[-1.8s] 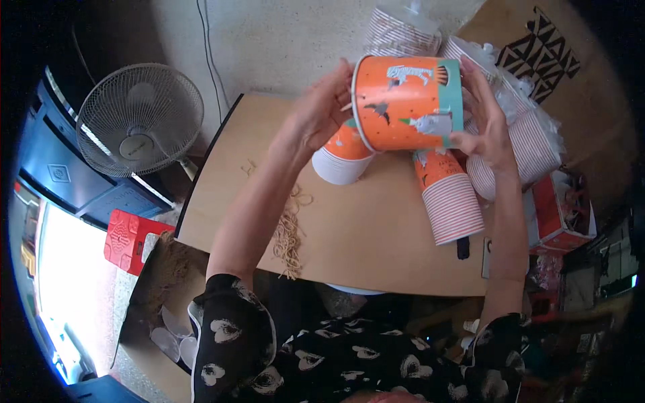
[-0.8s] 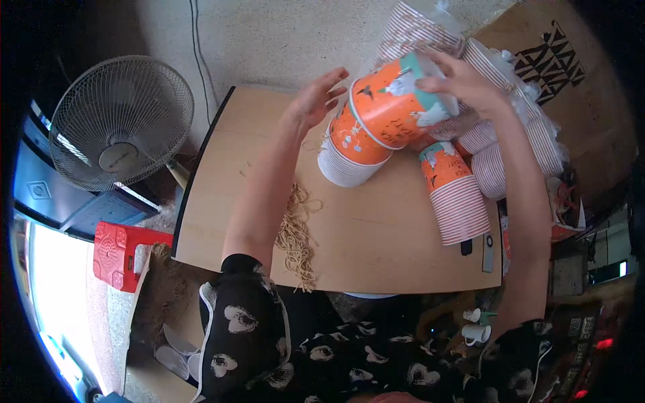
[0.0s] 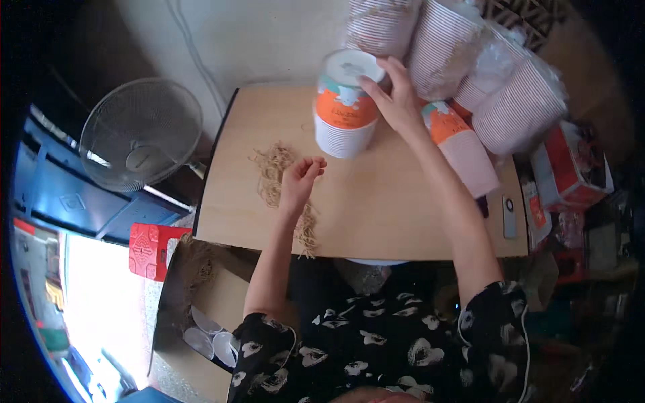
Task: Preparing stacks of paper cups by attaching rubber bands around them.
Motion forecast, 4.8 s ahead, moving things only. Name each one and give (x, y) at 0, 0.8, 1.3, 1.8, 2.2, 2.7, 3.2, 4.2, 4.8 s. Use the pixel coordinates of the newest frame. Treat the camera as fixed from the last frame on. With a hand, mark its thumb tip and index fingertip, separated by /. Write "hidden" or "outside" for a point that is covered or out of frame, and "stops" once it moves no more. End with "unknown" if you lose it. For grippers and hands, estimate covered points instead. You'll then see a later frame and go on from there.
orange Halloween paper bucket: hidden (483, 182) (491, 230) (383, 196) stops
piece of tan twine: hidden hidden hidden hidden (312, 206) (321, 228) (346, 247) (335, 256) (445, 300)
left hand: (317, 161)/(322, 161) (471, 189)/(480, 177) (441, 201)/(444, 188) (308, 212)/(310, 207) (309, 209)/(307, 205) (322, 230)/(316, 222) (358, 253)/(352, 240) (319, 225)/(320, 218) (302, 210)/(298, 191)
right hand: (362, 88)/(376, 69) (475, 183)/(469, 179) (492, 239)/(492, 235) (396, 226)/(392, 219) (375, 256)/(372, 249) (331, 231)/(328, 225) (366, 249)/(364, 244) (351, 258)/(352, 256) (531, 325)/(522, 326)

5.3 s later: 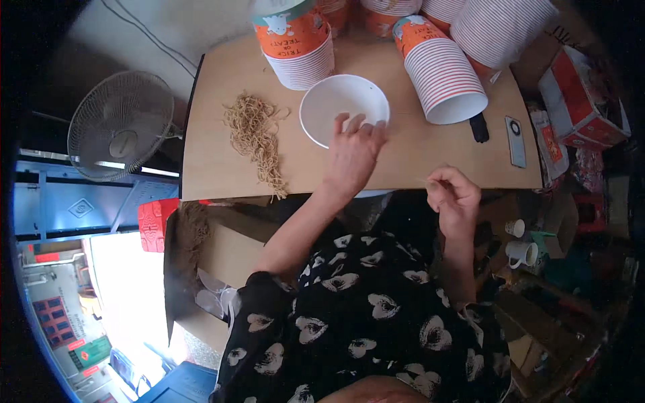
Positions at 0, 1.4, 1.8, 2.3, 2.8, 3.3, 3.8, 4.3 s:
orange Halloween paper bucket: (344, 111) (344, 127) (338, 126) (339, 128) (339, 125) (333, 123) (317, 125) (317, 125)
piece of tan twine: (435, 184) (362, 141) (373, 153) (375, 157) (379, 144) (391, 144) (389, 139) (398, 138)
left hand: (376, 142)/(373, 128) (344, 157)/(347, 146) (354, 166)/(359, 156) (368, 152)/(374, 140) (376, 143)/(374, 135) (368, 157)/(359, 152) (392, 125)/(399, 129) (393, 138)/(389, 151)
right hand: (432, 182)/(430, 180) (370, 147)/(376, 142) (376, 153)/(377, 149) (382, 156)/(380, 151) (387, 150)/(388, 141) (410, 140)/(406, 140) (401, 140)/(396, 132) (409, 139)/(408, 139)

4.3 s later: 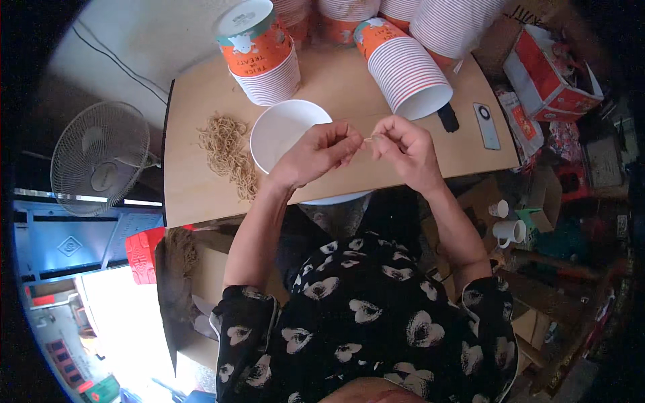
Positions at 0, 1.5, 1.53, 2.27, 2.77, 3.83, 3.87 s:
piece of tan twine: (367, 139) (357, 140) (357, 140) (348, 152) (343, 149) stops
left hand: (361, 140)/(360, 153) (348, 152)/(353, 152) (348, 153)/(352, 151) (340, 159)/(341, 152) (337, 156)/(333, 147) (331, 150)/(334, 146) (331, 151)/(334, 146)
right hand: (378, 139)/(376, 139) (371, 130)/(366, 131) (369, 130)/(364, 131) (352, 141)/(349, 143) (347, 142)/(345, 143) (347, 152)/(348, 146) (348, 152)/(349, 146)

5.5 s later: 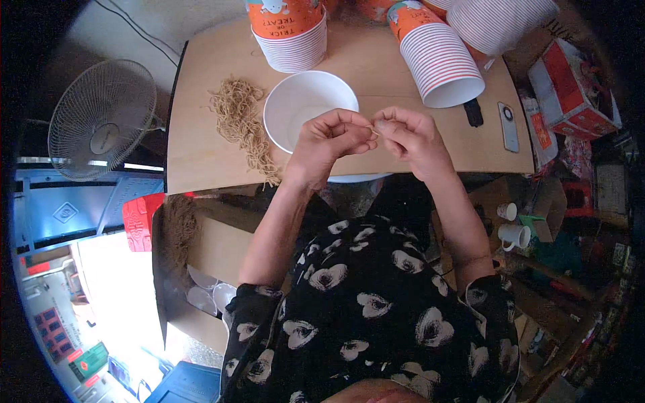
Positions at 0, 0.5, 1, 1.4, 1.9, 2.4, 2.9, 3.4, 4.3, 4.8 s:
piece of tan twine: (375, 129) (374, 141) (374, 134) (375, 136) (377, 136) (378, 133) (378, 142) stops
left hand: (363, 132)/(366, 124) (368, 141)/(367, 134) (364, 136)/(363, 128) (368, 138)/(367, 132) (369, 137)/(367, 132) (374, 139)/(373, 132) (370, 141)/(371, 135) stops
right hand: (382, 121)/(374, 123) (376, 137)/(376, 139) (385, 126)/(379, 130) (384, 134)/(383, 139) (387, 125)/(378, 126) (386, 132)/(386, 138) (383, 133)/(379, 137) (386, 135)/(381, 141) (392, 122)/(381, 131) (387, 133)/(386, 140)

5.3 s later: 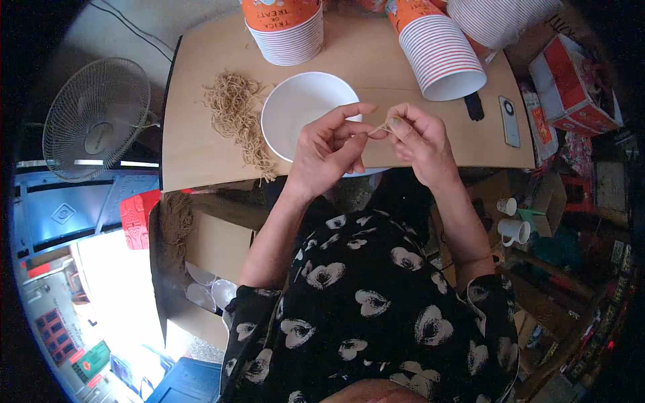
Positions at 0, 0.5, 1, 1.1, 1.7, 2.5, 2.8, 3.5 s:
orange Halloween paper bucket: (308, 116) (308, 114) (311, 114) (316, 118) (314, 114) (312, 87) stops
piece of tan twine: (379, 130) (379, 124) (405, 138) (404, 142) (424, 140) (392, 68) (392, 91) (368, 153)
left hand: (365, 136)/(372, 111) (360, 132)/(368, 109) (388, 147)/(389, 140) (382, 149)/(385, 140) (349, 151)/(350, 145) (384, 136)/(381, 113) (386, 164)/(390, 157) (362, 166)/(361, 161)
right hand: (393, 120)/(388, 128) (402, 110)/(395, 115) (416, 140)/(419, 143) (423, 142)/(425, 144) (522, 147)/(511, 135) (451, 94)/(442, 94) (432, 104)/(424, 106) (373, 155)/(374, 154)

